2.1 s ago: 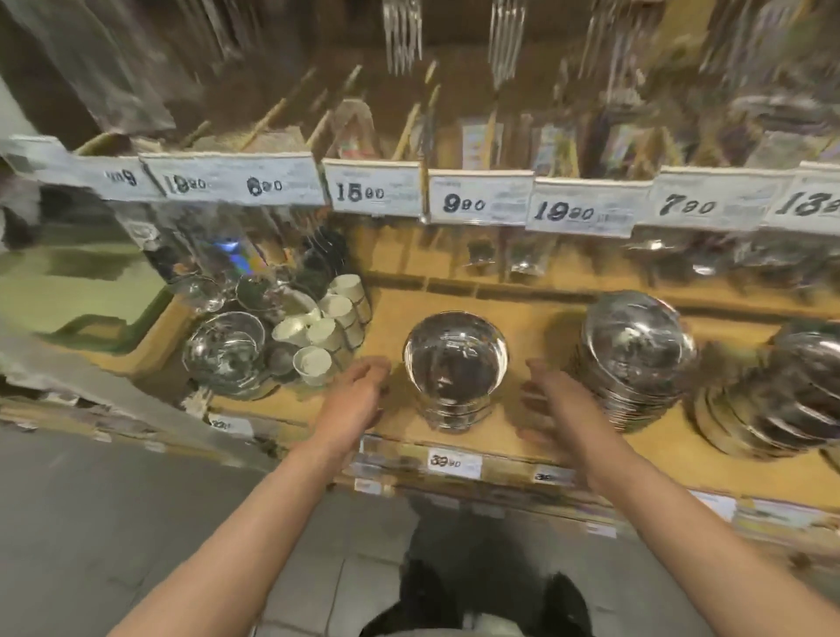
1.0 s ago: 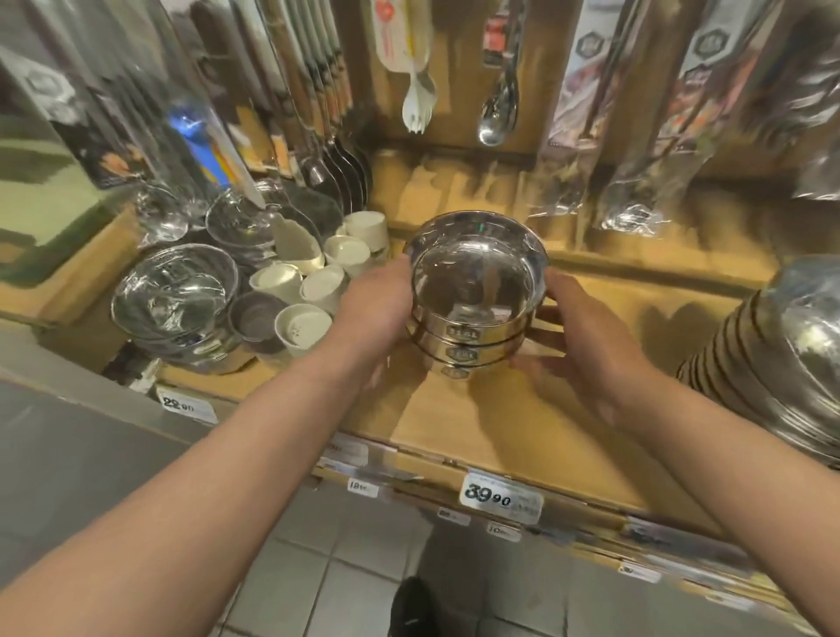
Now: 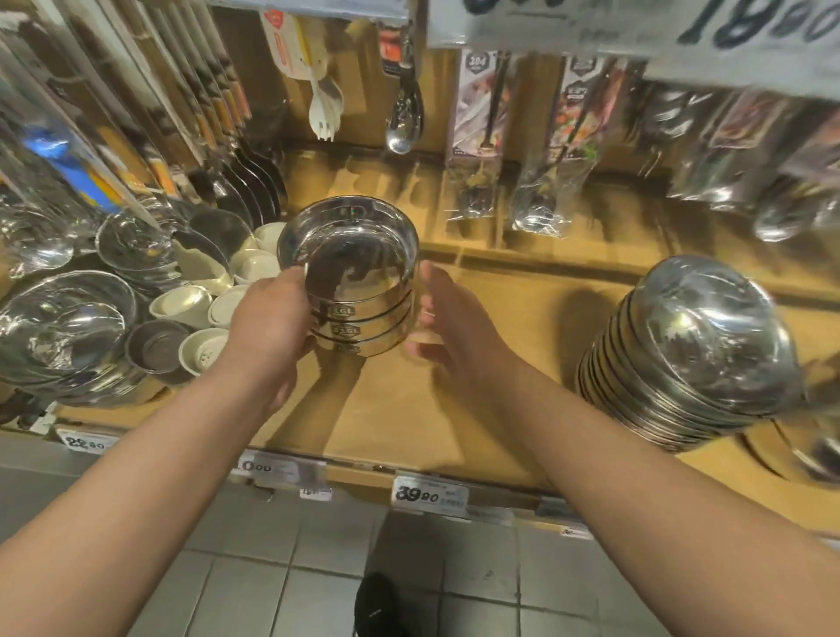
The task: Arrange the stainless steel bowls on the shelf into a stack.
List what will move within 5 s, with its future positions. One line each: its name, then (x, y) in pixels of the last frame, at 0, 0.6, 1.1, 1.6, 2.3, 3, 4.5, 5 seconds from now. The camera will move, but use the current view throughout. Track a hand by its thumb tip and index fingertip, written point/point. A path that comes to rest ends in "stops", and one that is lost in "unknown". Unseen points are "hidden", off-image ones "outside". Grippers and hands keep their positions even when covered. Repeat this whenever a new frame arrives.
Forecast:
stack of wide brushed steel bowls: hidden outside outside outside outside outside (483, 387) (465, 371)
left hand: (305, 278)/(331, 283) (702, 503)/(709, 524) outside outside outside outside (408, 368)/(457, 363) (388, 348)/(423, 344)
right hand: (416, 258)/(408, 274) outside outside outside outside outside (588, 369)/(535, 365) (545, 368)/(505, 365)

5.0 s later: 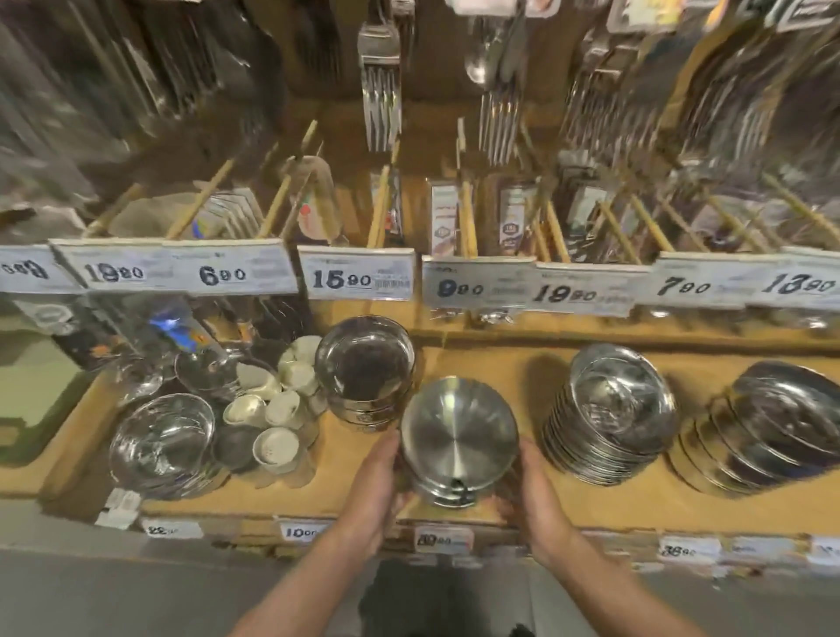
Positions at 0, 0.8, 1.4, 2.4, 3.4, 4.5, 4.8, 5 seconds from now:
stack of small brushed steel bowls: outside outside outside outside (830, 376) (829, 366) stops
left hand: (403, 431)/(426, 424) (707, 618)/(716, 616) outside outside (783, 380)/(786, 372) outside outside outside
right hand: (514, 432)/(486, 432) outside outside outside (830, 347)/(788, 355) outside outside outside

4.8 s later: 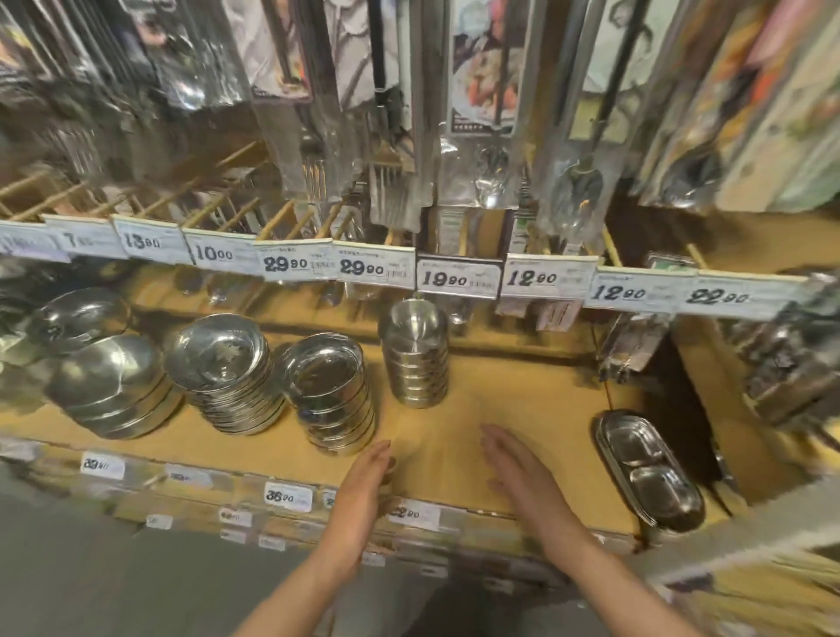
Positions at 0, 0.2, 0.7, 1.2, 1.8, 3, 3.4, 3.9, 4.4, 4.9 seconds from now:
tall stack of shallow steel dishes: (224, 370) (224, 370) (224, 370) (224, 370) (229, 370) (340, 556) (489, 451) (537, 393) (541, 385) (544, 386)
left hand: (386, 450)/(394, 437) (330, 457)/(343, 449) (127, 459)/(146, 446) (154, 382)/(169, 376) (186, 342)/(229, 363) (294, 473)/(354, 505) (451, 388)/(489, 428) (501, 350)/(529, 379) (509, 353)/(515, 339) (494, 353)/(503, 375)
right hand: (486, 435)/(480, 421) (428, 445)/(424, 431) (247, 471)/(263, 450) unknown

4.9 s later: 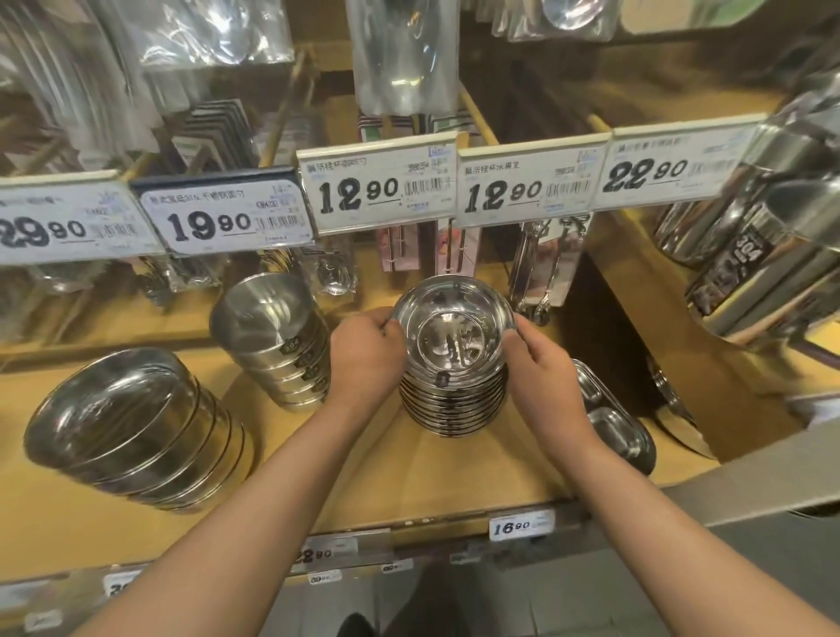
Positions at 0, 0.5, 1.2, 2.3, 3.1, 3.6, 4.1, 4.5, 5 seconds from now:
tall stack of shallow steel dishes: (453, 352) (452, 352) (453, 359) (451, 358) (453, 351) (457, 344) (461, 341) stops
left hand: (382, 324)/(398, 350) (386, 314)/(400, 325) (397, 330)/(396, 309) (389, 330)/(394, 315) (415, 409)/(411, 356) (430, 410)/(419, 351) (434, 408)/(419, 350) (427, 409)/(403, 363) (299, 489)/(294, 449)
right hand: (506, 329)/(497, 305) (514, 330)/(495, 322) (509, 331)/(517, 303) (512, 336)/(517, 307) (490, 397)/(496, 360) (479, 414)/(500, 356) (483, 406)/(504, 350) (496, 415)/(519, 370) (467, 470)/(466, 423)

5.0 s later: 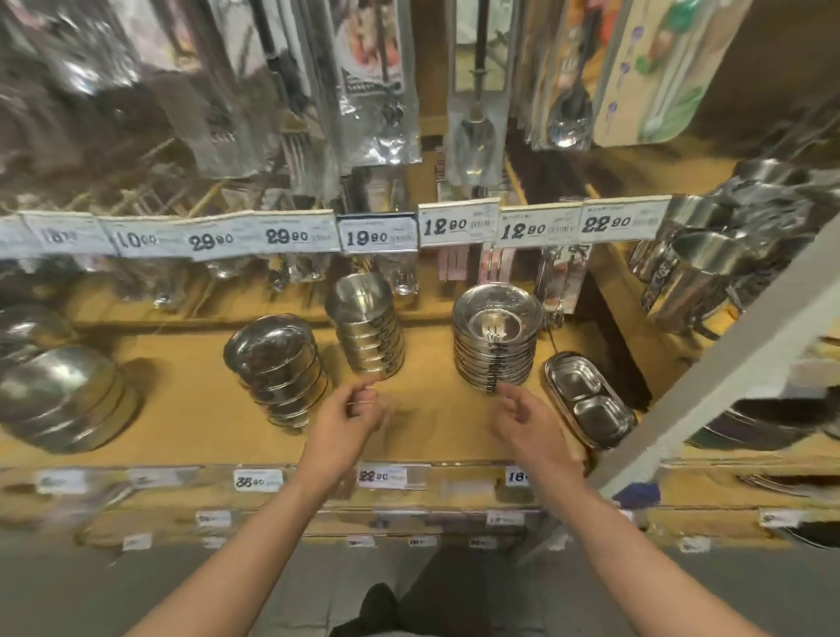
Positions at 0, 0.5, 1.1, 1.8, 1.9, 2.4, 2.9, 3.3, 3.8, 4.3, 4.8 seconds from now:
stack of polished steel bowls with purple stickers: (277, 369) (277, 369) (277, 369) (235, 341) (226, 338) stops
left hand: (383, 405)/(382, 380) (293, 425)/(292, 410) (218, 384)/(236, 374) (197, 345)/(228, 345) (189, 343)/(219, 344) (221, 421)/(236, 416) (343, 342)/(348, 326) (346, 338)/(358, 323) (338, 338)/(352, 323) (330, 324)/(352, 320) (328, 325)/(347, 313)
right hand: (491, 406)/(493, 378) (406, 418)/(409, 397) (317, 378)/(320, 367) (259, 345)/(265, 342) (257, 342)/(255, 340) (339, 391)/(332, 381) (401, 338)/(410, 323) (392, 349)/(394, 332) (389, 361)/(394, 348) (393, 335)/(386, 321) (402, 341)/(411, 331)

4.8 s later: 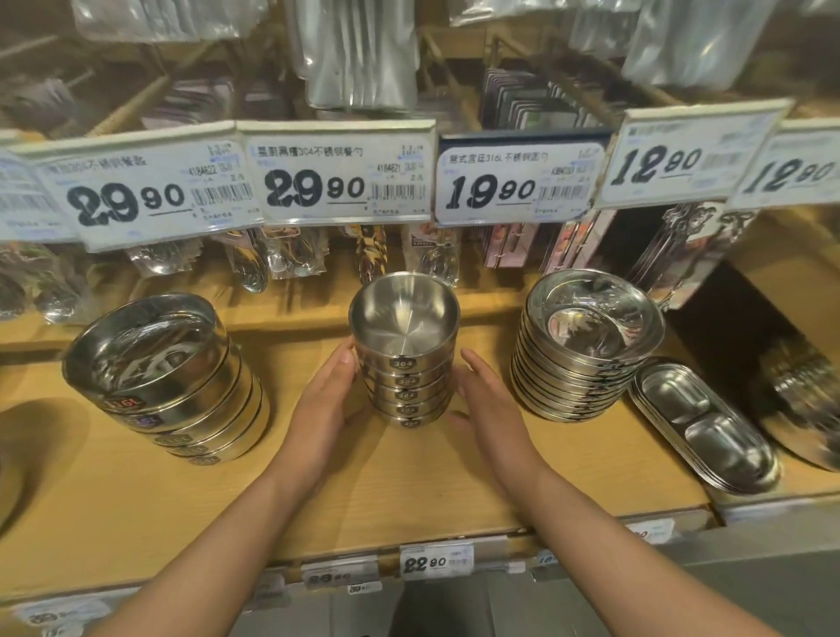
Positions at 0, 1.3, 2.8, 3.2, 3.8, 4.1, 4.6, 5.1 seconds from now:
stack of wide brushed steel bowls: outside outside outside outside outside outside (16, 456) (120, 399)
stack of polished steel bowls with purple stickers: (165, 377) (165, 377) (246, 354) stops
left hand: (353, 348)/(375, 326) outside/(13, 434) (183, 380)/(196, 343) (138, 427)/(154, 388) outside outside outside outside
right hand: (457, 362)/(459, 342) (245, 428)/(241, 416) (290, 373)/(277, 353) (281, 424)/(270, 423) (9, 516)/(10, 518) outside outside (69, 394)/(55, 371)

